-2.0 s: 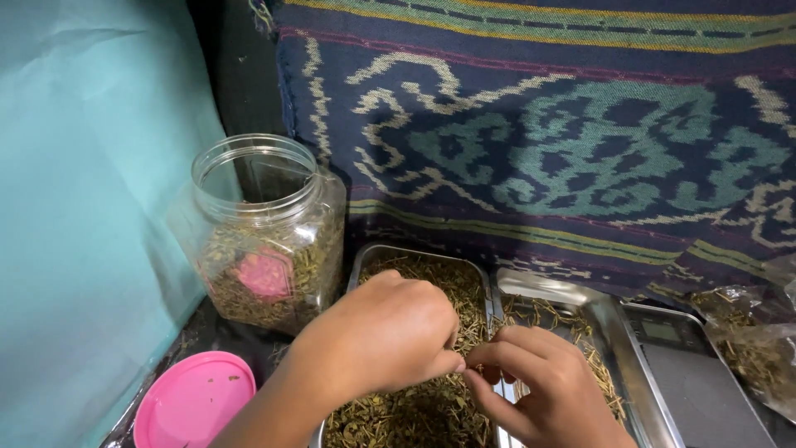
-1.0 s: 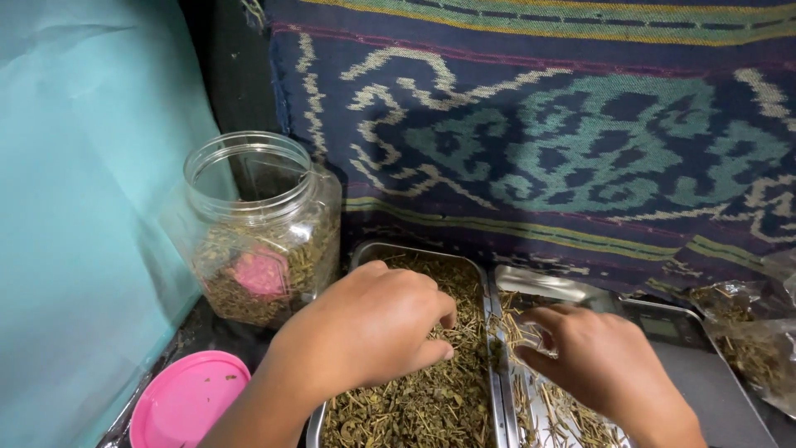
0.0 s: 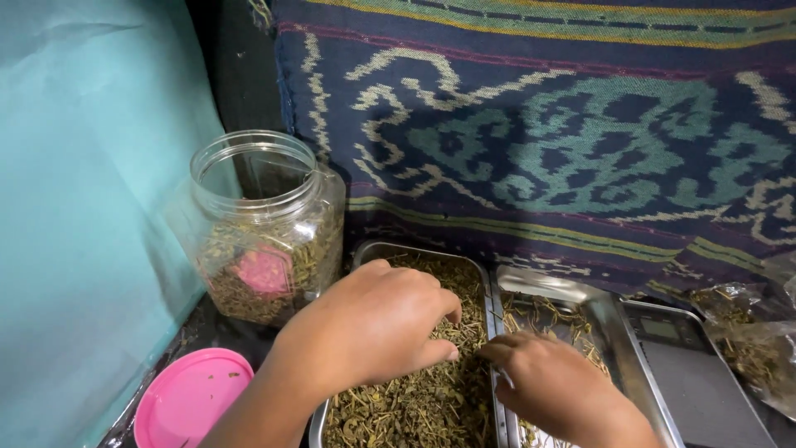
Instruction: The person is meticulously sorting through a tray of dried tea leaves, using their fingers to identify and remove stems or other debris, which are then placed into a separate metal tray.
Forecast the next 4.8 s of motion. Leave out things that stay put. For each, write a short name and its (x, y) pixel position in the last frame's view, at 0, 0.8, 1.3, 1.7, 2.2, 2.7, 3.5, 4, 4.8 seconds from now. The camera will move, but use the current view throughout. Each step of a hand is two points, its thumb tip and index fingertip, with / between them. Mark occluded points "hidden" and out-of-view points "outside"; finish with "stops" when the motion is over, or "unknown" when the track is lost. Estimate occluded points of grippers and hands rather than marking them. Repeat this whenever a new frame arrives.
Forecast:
right hand: (505, 379)/(476, 348) (414, 422)/(388, 371) (431, 401)/(444, 398) (423, 431)/(406, 389) (433, 438)/(405, 377) (436, 401)/(428, 375) (457, 369)/(462, 357) (470, 359)/(466, 347) (475, 384)/(483, 385)

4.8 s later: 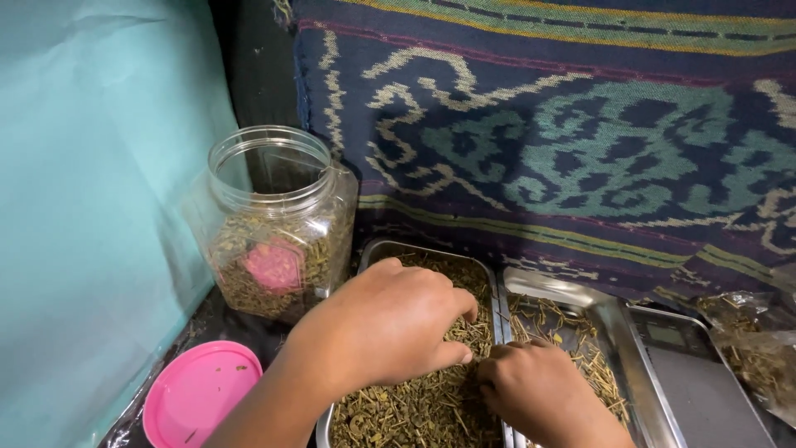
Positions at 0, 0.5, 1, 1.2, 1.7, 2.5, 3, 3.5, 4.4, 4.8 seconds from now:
dried tea stem: hidden hidden hidden (458, 405) (478, 380) (523, 369) hidden hidden hidden hidden
right hand: (481, 384)/(489, 386) (483, 401)/(479, 398) (465, 419)/(471, 407) (467, 410)/(467, 411) (490, 386)/(498, 392) (527, 372)/(533, 373) (464, 399)/(466, 365) (457, 399)/(456, 373) (469, 389)/(467, 376) (470, 379)/(471, 376)

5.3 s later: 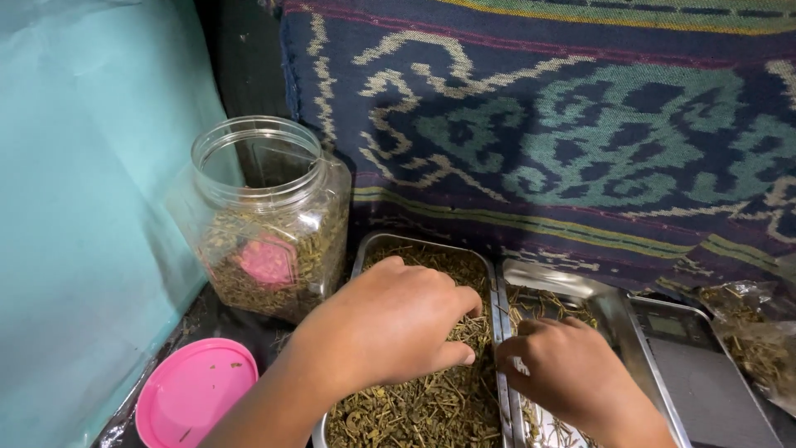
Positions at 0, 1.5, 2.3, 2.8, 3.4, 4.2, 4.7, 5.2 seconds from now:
left hand: (472, 359)/(450, 334) (473, 359)/(451, 336) (471, 361)/(454, 336) (470, 363)/(451, 337) (454, 334)/(439, 313) (468, 406)/(453, 406) (446, 372)/(427, 372) (438, 307)/(410, 302)
right hand: (499, 359)/(507, 368) (569, 345)/(570, 344) (499, 369)/(505, 368) (489, 362)/(507, 372) (576, 344)/(575, 332) (480, 431)/(508, 428) (491, 385)/(504, 392) (500, 329)/(503, 330)

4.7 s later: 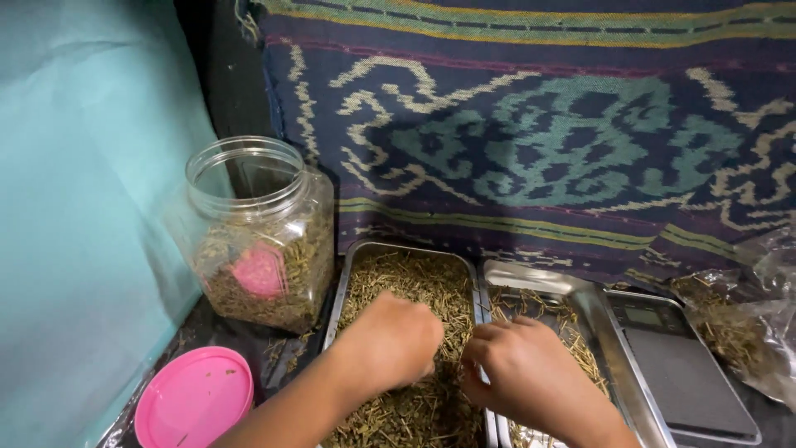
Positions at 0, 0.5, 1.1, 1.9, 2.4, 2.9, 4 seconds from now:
left hand: (425, 358)/(407, 359) (417, 299)/(392, 296) (385, 296)/(388, 306) (408, 300)/(413, 296) (398, 298)/(393, 306) (380, 295)/(386, 300) (391, 248)/(379, 265)
right hand: (467, 369)/(480, 375) (474, 316)/(477, 318) (527, 313)/(541, 284) (465, 385)/(450, 363) (439, 379)/(450, 374) (464, 361)/(463, 362) (448, 376)/(449, 343)

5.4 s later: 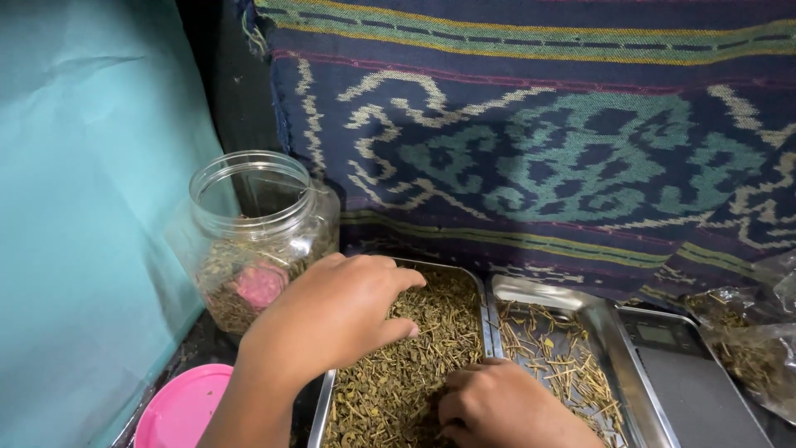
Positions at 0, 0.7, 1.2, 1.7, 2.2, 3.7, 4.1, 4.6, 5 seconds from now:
left hand: (410, 331)/(423, 278) (410, 346)/(397, 339) (401, 330)/(405, 341) (409, 334)/(406, 341) (328, 174)/(319, 175) (397, 306)/(403, 328) (427, 277)/(427, 276) (283, 174)/(283, 171) (363, 199)/(354, 174)
right hand: (448, 429)/(444, 423) (514, 380)/(515, 345) (497, 391)/(502, 355) (495, 392)/(496, 354) (479, 402)/(478, 357) (479, 404)/(477, 358) (478, 403)/(476, 358) (473, 404)/(469, 359) (473, 411)/(460, 368)

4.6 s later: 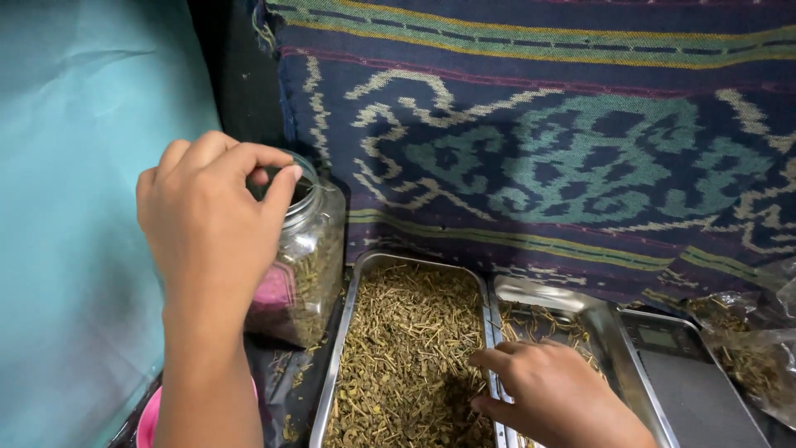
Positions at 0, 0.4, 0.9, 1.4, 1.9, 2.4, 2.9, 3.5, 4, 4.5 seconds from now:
dried tea stem: hidden hidden hidden hidden (446, 372) (455, 358) (445, 382) hidden hidden hidden
left hand: (291, 169)/(291, 167) (371, 195)/(363, 171) (420, 302)/(424, 268) (417, 312)/(422, 268) (432, 331)/(433, 293) (449, 358)/(439, 355) (400, 236)/(404, 229) (367, 202)/(352, 165) (431, 334)/(429, 310) (410, 330)/(399, 325)
right hand: (475, 403)/(470, 358) (474, 410)/(462, 367) (469, 415)/(454, 396) (462, 415)/(471, 412) (445, 372)/(452, 371) (460, 361)/(466, 355) (450, 389)/(451, 380) (446, 433)/(457, 415) (491, 400)/(493, 393) (517, 382)/(516, 352)

